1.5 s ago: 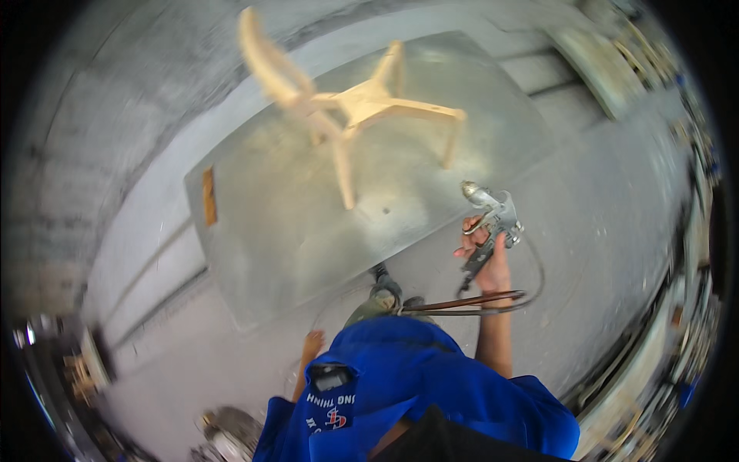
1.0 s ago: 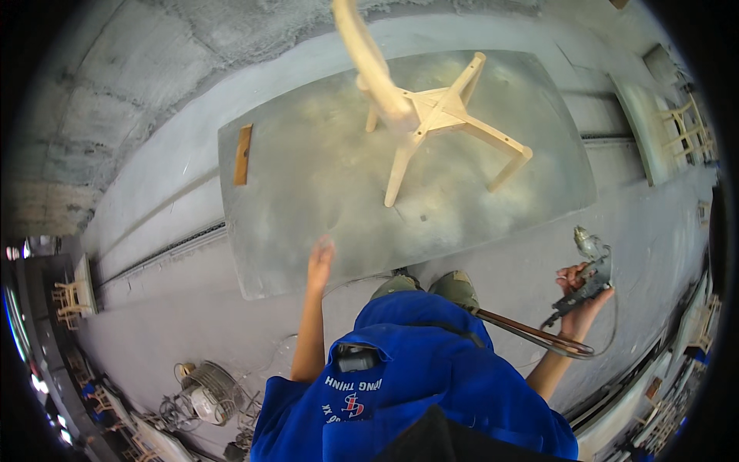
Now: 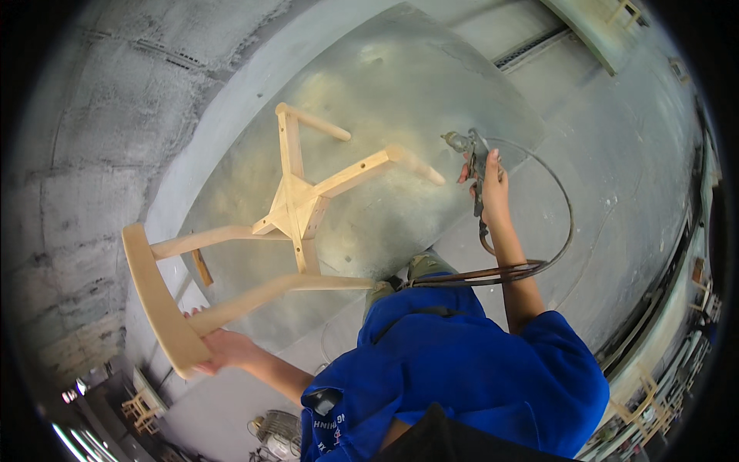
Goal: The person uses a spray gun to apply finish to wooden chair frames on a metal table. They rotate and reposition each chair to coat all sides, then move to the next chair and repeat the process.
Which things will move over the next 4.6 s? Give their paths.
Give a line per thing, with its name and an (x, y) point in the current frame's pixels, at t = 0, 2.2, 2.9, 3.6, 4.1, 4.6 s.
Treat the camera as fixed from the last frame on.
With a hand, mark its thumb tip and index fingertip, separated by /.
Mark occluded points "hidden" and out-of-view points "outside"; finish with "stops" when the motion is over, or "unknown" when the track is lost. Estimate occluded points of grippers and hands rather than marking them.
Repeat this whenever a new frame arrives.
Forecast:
light wooden chair frame: (283, 214) (280, 232) (273, 242) (269, 239) (270, 236) (275, 241)
metal spray gun: (475, 159) (423, 299) (394, 318) (432, 292) (371, 255) (391, 265)
gray and brown spray hoses: (485, 276) (495, 335) (467, 372) (455, 340) (426, 316) (422, 311)
left hand: (191, 363)/(175, 325) (120, 304)/(125, 296) (124, 304)/(121, 288) (132, 278)/(115, 271) (143, 272)/(127, 271) (127, 316)/(128, 289)
right hand: (495, 147)/(466, 157) (441, 313)/(429, 291) (426, 338)/(400, 301) (442, 269)/(427, 294) (369, 262)/(371, 267) (383, 263)/(384, 266)

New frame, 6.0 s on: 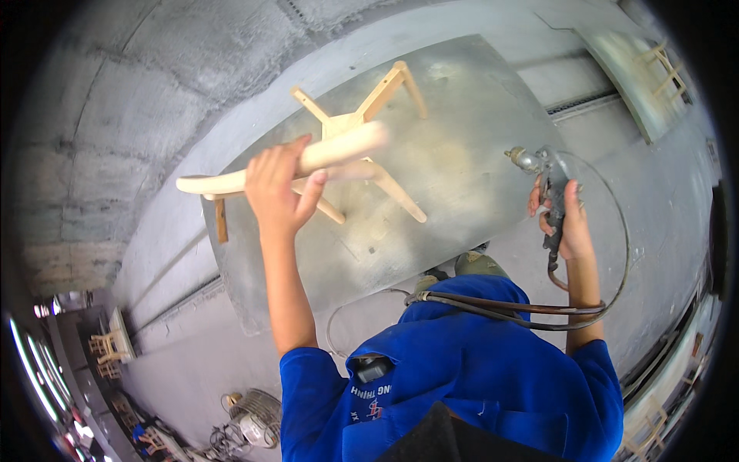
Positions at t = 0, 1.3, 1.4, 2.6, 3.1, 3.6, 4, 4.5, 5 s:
light wooden chair frame: (341, 141) (425, 102) (425, 100) (374, 123) (375, 118) (370, 126) (363, 125) (359, 121) (335, 119)
metal spray gun: (550, 182) (514, 140) (512, 146) (380, 170) (404, 201) (395, 162) (388, 180) (440, 163) (422, 134)
gray and brown spray hoses: (508, 313) (543, 232) (540, 236) (421, 238) (450, 264) (439, 243) (453, 253) (486, 270) (496, 257)
left hand: (322, 165)/(301, 137) (320, 44)/outside (316, 71)/(293, 21) (374, 214)/(348, 207) (376, 212)/(348, 205) (376, 212)/(347, 205) (377, 209)/(349, 201) (377, 207)/(348, 198) (379, 215)/(354, 207)
right hand: (579, 174)/(540, 182) (518, 116)/(502, 133) (520, 128)/(505, 145) (390, 157)/(377, 173) (408, 200)/(401, 210) (391, 167)/(392, 168) (385, 185)/(388, 183) (431, 172)/(432, 166) (424, 133)/(420, 146)

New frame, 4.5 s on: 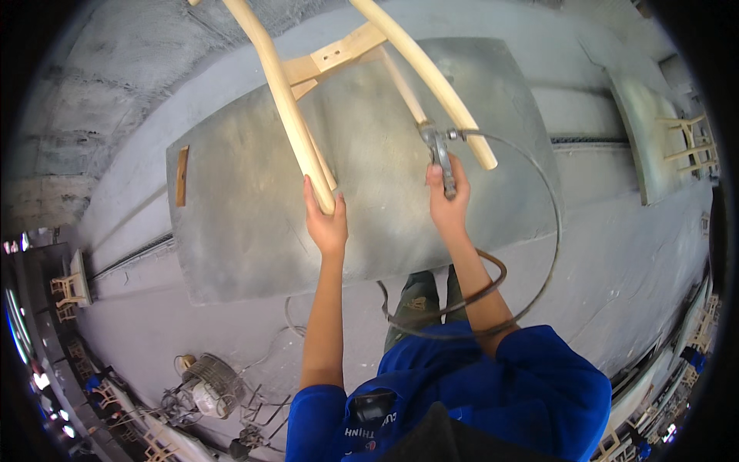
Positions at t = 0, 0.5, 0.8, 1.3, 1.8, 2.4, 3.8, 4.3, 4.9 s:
light wooden chair frame: (329, 60) (314, 58) (312, 66) (324, 83) (313, 97) (340, 98) (399, 126) stops
metal spray gun: (440, 156) (426, 108) (423, 105) (437, 3) (191, 33) (595, 68) (579, 247) (546, 268) (535, 296)
gray and brown spray hoses: (468, 318) (488, 307) (489, 328) (479, 297) (474, 326) (540, 324) (484, 344) (490, 367) (453, 407)
left hand: (340, 195)/(305, 176) (342, 205)/(311, 189) (349, 218)/(318, 206) (361, 236)/(336, 228) (362, 239)/(340, 237) (365, 257)/(346, 258) (403, 352)/(403, 354) (412, 407)/(398, 407) (377, 415)/(365, 410)
right hand: (424, 165)/(427, 158) (429, 108)/(418, 125) (423, 124)/(412, 114) (431, 16)/(412, 15) (179, 33)/(209, 52) (625, 70)/(578, 57) (608, 245)/(571, 237) (572, 259)/(542, 260) (562, 290)/(532, 283)

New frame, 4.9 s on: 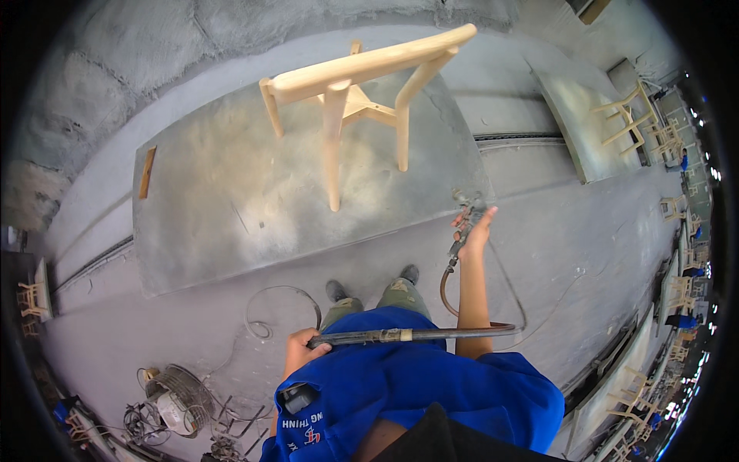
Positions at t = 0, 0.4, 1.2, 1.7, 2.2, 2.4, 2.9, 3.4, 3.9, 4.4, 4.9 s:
light wooden chair frame: (352, 98) (352, 98) (352, 98) (352, 98) (352, 98) (352, 98) (352, 98) (352, 98) (332, 107) (351, 141) (354, 114)
metal spray gun: (469, 219) (398, 196) (449, 207) (422, 203) (407, 228) (448, 220) (469, 141) (589, 124) (432, 298) (505, 212) (566, 187)
gray and brown spray hoses: (410, 334) (387, 282) (392, 339) (381, 328) (372, 314) (387, 312) (438, 319) (439, 365) (466, 348) (509, 287) (564, 269)
left hand: (330, 345)/(318, 344) (282, 350)/(284, 356) (288, 339)/(285, 337) (303, 348)/(295, 339) (293, 328)/(287, 328) (305, 324)/(299, 320) (328, 314)/(329, 310) (331, 292)/(329, 287) (218, 128)/(232, 109) (420, 181)/(403, 145) (438, 256)/(429, 246)
right hand: (492, 207)/(464, 210) (397, 204)/(407, 196) (459, 199)/(454, 192) (448, 195)/(417, 200) (436, 216)/(404, 219) (486, 222)/(442, 202) (549, 127)/(456, 142) (611, 135)/(591, 107) (454, 312)/(436, 282) (533, 221)/(498, 195) (606, 201)/(560, 160)

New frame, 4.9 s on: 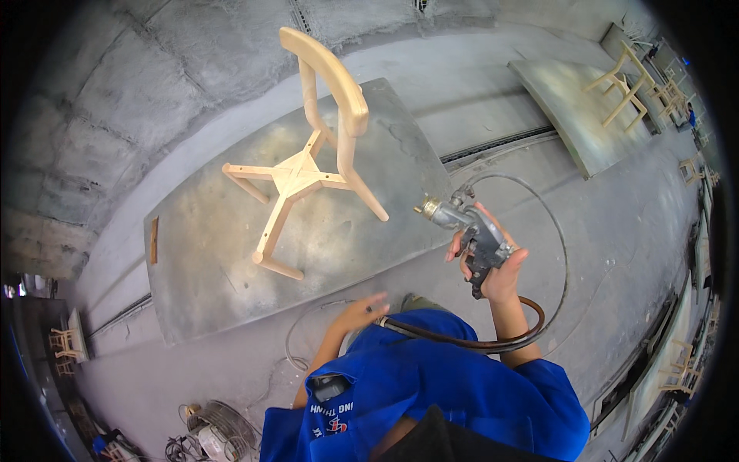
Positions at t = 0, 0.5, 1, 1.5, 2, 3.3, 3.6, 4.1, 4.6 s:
metal spray gun: (476, 234) (442, 212) (434, 238) (356, 239) (373, 276) (336, 296) (314, 256) (308, 247) (356, 235)
gray and brown spray hoses: (468, 343) (440, 333) (413, 341) (320, 328) (321, 389) (332, 347) (314, 323) (305, 314) (317, 309)
left hand: (387, 306)/(385, 293) (366, 339)/(372, 345) (349, 359)/(327, 327) (261, 344)/(265, 324) (275, 347)/(288, 319) (295, 357)/(295, 344) (286, 335)/(286, 327) (272, 326)/(275, 320) (282, 320)/(284, 312)
right hand: (539, 244)/(474, 195) (467, 191)/(435, 205) (442, 224)/(432, 232) (351, 249)/(358, 228) (340, 329)/(409, 264) (341, 282)/(337, 292) (329, 247)/(311, 252) (318, 238)/(310, 246) (371, 240)/(354, 231)

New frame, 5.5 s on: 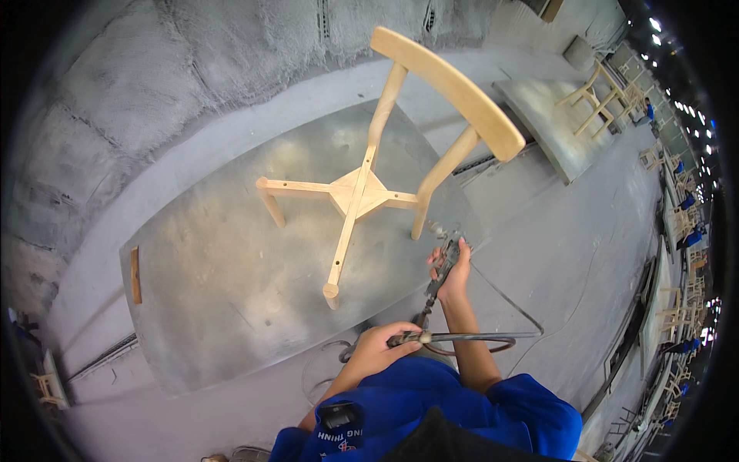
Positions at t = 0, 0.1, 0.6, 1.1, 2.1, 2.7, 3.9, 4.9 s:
light wooden chair frame: (364, 185) (364, 185) (364, 185) (363, 189) (376, 222) (371, 171) stops
metal spray gun: (447, 254) (461, 240) (457, 261) (485, 330) (513, 300) (538, 263) (458, 264) (425, 316)
gray and brown spray hoses: (462, 337) (467, 336) (471, 343) (451, 380) (502, 365) (512, 343) (456, 384) (439, 378)
left hand: (414, 348)/(415, 334) (426, 348)/(426, 332) (420, 352)/(423, 338) (342, 260)/(323, 252) (407, 278)/(410, 280) (442, 305)/(436, 312) (391, 400)/(379, 395) (405, 397)/(395, 386)
right hand: (467, 241)/(447, 246) (484, 233)/(460, 232) (474, 248)/(456, 255) (491, 322)/(479, 327) (534, 297)/(505, 301) (559, 260)/(531, 258) (470, 273)/(457, 266) (446, 302)/(419, 312)

